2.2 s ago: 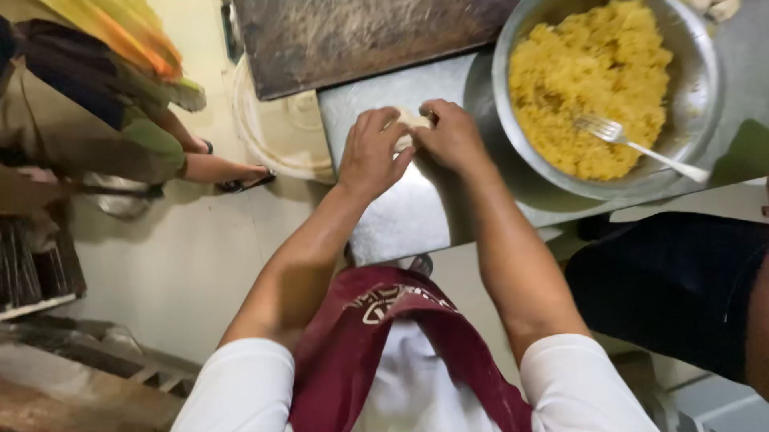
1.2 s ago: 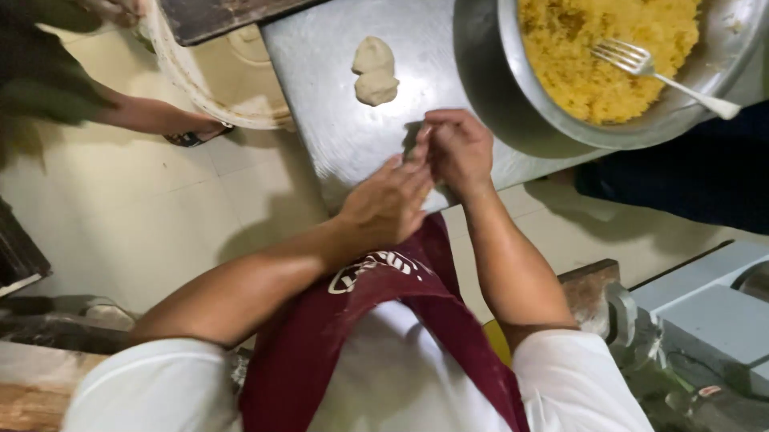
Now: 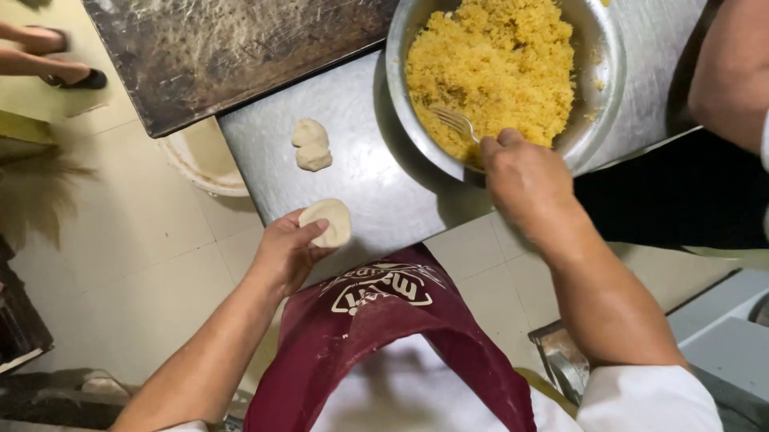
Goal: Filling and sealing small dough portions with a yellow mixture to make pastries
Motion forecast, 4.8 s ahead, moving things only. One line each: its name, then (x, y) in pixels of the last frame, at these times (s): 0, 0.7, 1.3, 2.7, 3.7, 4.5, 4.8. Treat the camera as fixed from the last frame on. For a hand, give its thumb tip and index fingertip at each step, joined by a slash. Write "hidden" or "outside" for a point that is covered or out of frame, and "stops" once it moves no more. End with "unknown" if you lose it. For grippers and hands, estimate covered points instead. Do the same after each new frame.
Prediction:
metal fork: (471, 133) (513, 139) (544, 135) (572, 128) stops
small dough piece: (326, 223) (401, 133) (496, 85) (363, 218) (342, 214) outside hidden
left hand: (329, 221)/(328, 212) (394, 142)/(389, 128) (469, 75)/(472, 82) (364, 230)/(366, 198) (232, 189)/(223, 165) (149, 186)/(139, 167) (286, 191)/(291, 178)
right hand: (496, 165)/(489, 156) (539, 157)/(524, 141) (586, 174)/(577, 153) (383, 218)/(375, 179) (361, 222)/(350, 189) outside (293, 136)/(295, 114)

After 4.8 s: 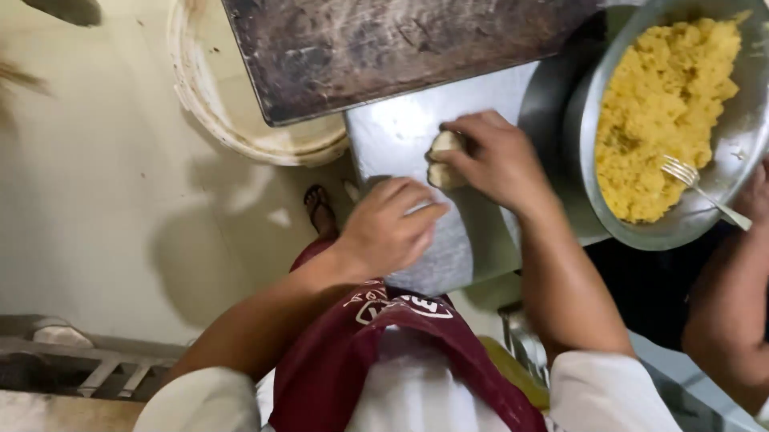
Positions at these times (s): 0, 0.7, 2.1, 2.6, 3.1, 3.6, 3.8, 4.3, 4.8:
metal fork: (704, 192) (704, 192) (634, 223) (653, 214) (607, 172) (607, 214) (636, 215) (650, 199) (699, 204)
small dough piece: (446, 145) (491, 246) (418, 248) (525, 204) (562, 181) (540, 174) (560, 167) (640, 171) (626, 222)
left hand: (435, 221)/(448, 210) (500, 285)/(507, 263) (427, 243)/(419, 236) (536, 203)/(521, 185) (572, 180)/(560, 169) (557, 166)/(542, 156) (573, 171)/(558, 154) (645, 164)/(635, 159) (632, 227)/(617, 190)
right hand: (439, 152)/(447, 126) (543, 241)/(539, 223) (669, 256)/(658, 247) (685, 239)/(676, 227) (649, 209)/(634, 198) (642, 242)/(635, 231) (677, 241)/(673, 228) (694, 236)/(700, 227) (682, 226)/(674, 215)

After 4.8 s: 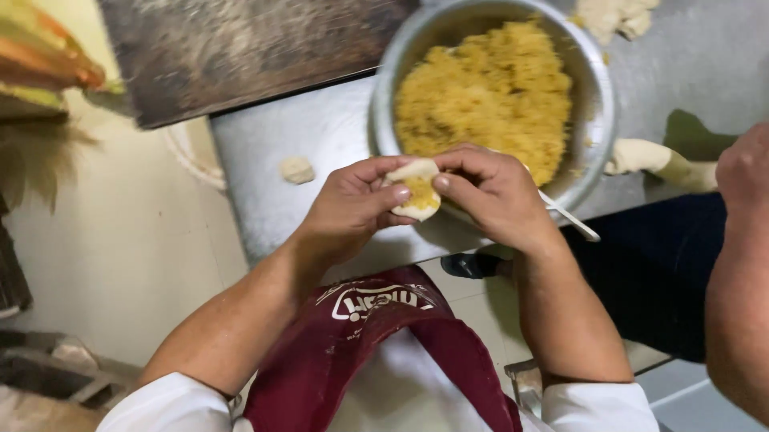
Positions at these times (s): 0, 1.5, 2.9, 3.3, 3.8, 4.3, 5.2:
metal fork: (558, 208) (558, 208) (558, 208) (558, 208) (558, 208) (542, 172) (486, 198)
small dough piece: (297, 169) (297, 169) (294, 155) (315, 216) (328, 218) (326, 219) (370, 176)
left hand: (407, 190)/(412, 163) (276, 231)/(251, 192) (135, 150)/(134, 135) (313, 246)/(319, 223) (313, 230)/(317, 205) (315, 211)/(319, 196) (360, 177)/(367, 159)
right hand: (435, 181)/(426, 170) (285, 199)/(277, 195) (293, 171)/(296, 161) (329, 190)/(330, 168) (385, 205)/(368, 187) (561, 183)/(555, 178) (491, 217)/(488, 197)

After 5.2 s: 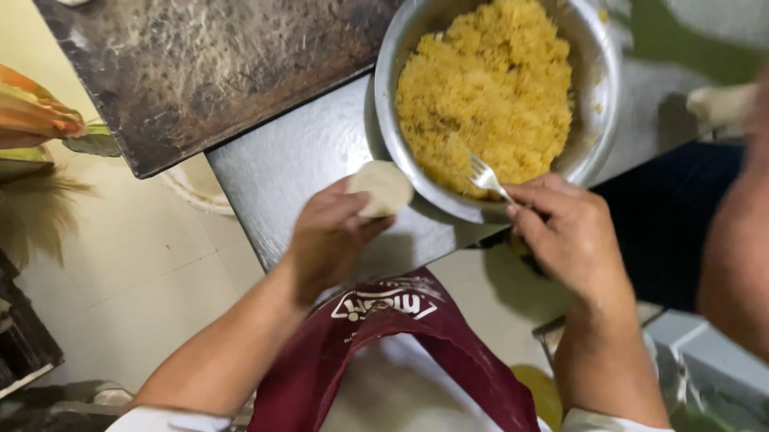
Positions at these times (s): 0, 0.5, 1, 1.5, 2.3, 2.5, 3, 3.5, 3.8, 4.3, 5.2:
metal fork: (499, 190) (516, 177) (475, 178) (493, 161) (535, 171) stops
small dough piece: (380, 190) (435, 157) (370, 159) (449, 149) (343, 204) (343, 223) (357, 225) (342, 235) (337, 230) (232, 143) (110, 34)
left hand: (371, 194)/(373, 172) (413, 161)/(423, 144) (381, 170)/(359, 139) (436, 138)/(443, 135) (359, 233)/(330, 170) (344, 242)/(343, 198) (353, 239)/(352, 208) (300, 245)/(304, 220) (230, 241)/(212, 216) (132, 238)/(119, 222) (272, 107)/(272, 81)
right hand: (508, 208)/(502, 190) (551, 212)/(534, 190) (500, 197)/(489, 192) (534, 198)/(514, 181) (356, 232)/(339, 210) (358, 234)/(349, 222) (374, 227)/(366, 184) (339, 192)/(309, 174) (327, 169)/(311, 154) (226, 152)/(212, 120) outside

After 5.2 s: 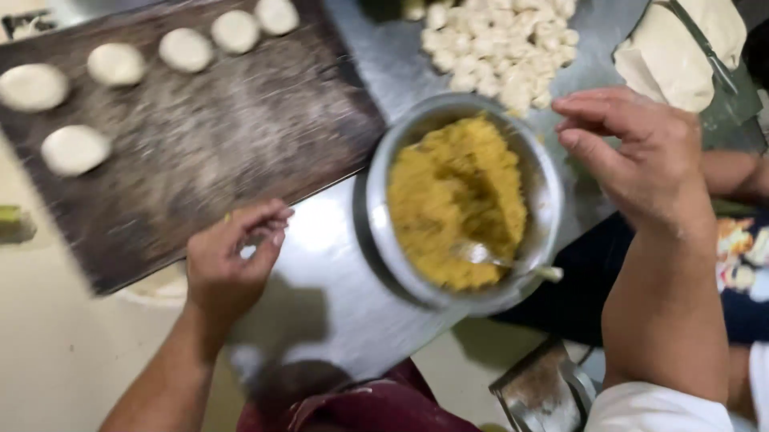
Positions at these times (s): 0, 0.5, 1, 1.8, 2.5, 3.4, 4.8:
small dough piece: hidden hidden (586, 124) (611, 273) (349, 342) (376, 321) (385, 299)
small dough piece: hidden hidden (470, 62) (574, 255) (329, 290) stops
pair of dough pieces: hidden hidden hidden (354, 208) (250, 268) stops
left hand: (278, 233)/(278, 208) (431, 90)/(439, 77) (475, 80)/(485, 55) (378, 205)/(376, 182) (312, 364)/(307, 331) (390, 360)/(369, 314) (388, 305)/(380, 288)
right hand: (556, 135)/(555, 112) (556, 147)/(556, 138) (590, 128)/(591, 116) (645, 284)/(622, 264) (355, 334)/(356, 312) (511, 272)/(510, 271) (540, 290)/(527, 281)

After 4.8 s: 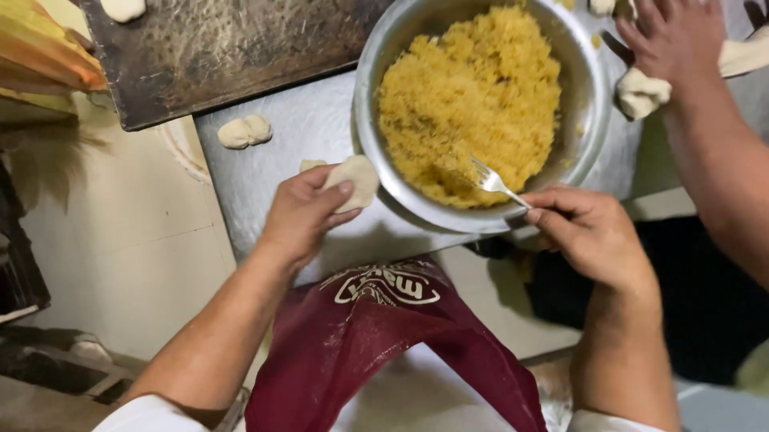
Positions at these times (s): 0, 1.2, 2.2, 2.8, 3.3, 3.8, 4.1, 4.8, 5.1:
metal fork: (509, 193) (499, 182) (480, 173) (552, 179) stops
small dough piece: (352, 182) (387, 144) (448, 163) (392, 174) (306, 179) (342, 222) (335, 217) (327, 215) (324, 214)
left hand: (349, 186)/(353, 173) (382, 161)/(375, 135) (433, 169)/(440, 148) (385, 167)/(392, 143) (302, 211)/(294, 142) (343, 221)/(335, 216) (337, 218)/(336, 203) (256, 251)/(255, 229) (176, 319)/(215, 287)
right hand: (530, 215)/(518, 203) (527, 200)/(520, 191) (512, 206)/(509, 194) (425, 166)/(416, 149) (318, 192)/(310, 173) (350, 220)/(345, 218) (353, 222)/(337, 192) (286, 192)/(267, 182) (333, 208)/(335, 196)

